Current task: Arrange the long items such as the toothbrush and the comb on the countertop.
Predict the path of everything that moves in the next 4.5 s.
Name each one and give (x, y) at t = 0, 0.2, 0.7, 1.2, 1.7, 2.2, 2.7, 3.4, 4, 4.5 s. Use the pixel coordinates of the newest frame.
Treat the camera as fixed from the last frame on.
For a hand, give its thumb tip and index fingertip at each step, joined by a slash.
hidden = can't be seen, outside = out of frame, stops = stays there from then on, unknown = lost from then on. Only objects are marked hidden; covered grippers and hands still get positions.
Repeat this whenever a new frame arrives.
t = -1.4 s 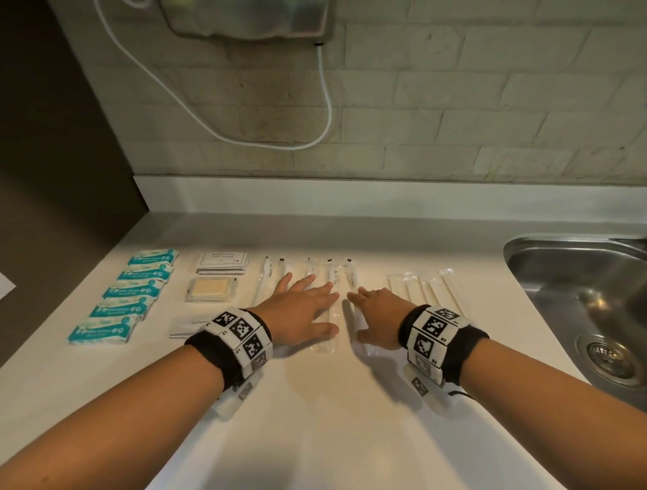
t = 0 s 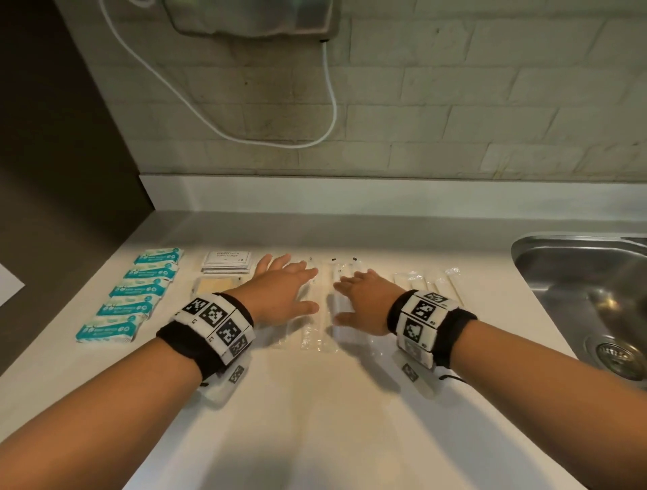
comb in clear wrapper: (401, 283) (401, 283) (433, 312) (420, 312) (417, 304) stops
comb in clear wrapper: (418, 284) (423, 292) (438, 312) (424, 311) (420, 312) (419, 298) (417, 286) stops
comb in clear wrapper: (434, 292) (434, 292) (434, 292) (434, 292) (434, 292) (433, 302) (423, 305) (431, 307) (432, 295) (432, 295)
comb in clear wrapper: (438, 286) (438, 286) (438, 286) (438, 286) (438, 286) (449, 310) (438, 313) (452, 312) (460, 317) (460, 317)
comb in clear wrapper: (458, 289) (458, 289) (458, 289) (458, 289) (458, 289) (458, 289) (458, 289) (458, 289) (466, 317) (470, 319)
left hand: (322, 304)/(321, 266) (378, 316)/(376, 276) (421, 338)/(401, 312) (406, 341)/(386, 314) (404, 346)/(384, 319) (453, 321)/(437, 303) (444, 337)/(425, 315) (448, 332)/(430, 310) (469, 342)/(459, 310) (473, 347)/(459, 316)
right hand: (331, 313)/(335, 281) (398, 315)/(392, 286) (433, 341)/(428, 319) (421, 337)/(414, 319) (417, 341)/(409, 317) (469, 343)/(452, 316) (455, 336)/(443, 315) (467, 338)/(455, 318) (488, 334)/(474, 312) (491, 340)/(476, 316)

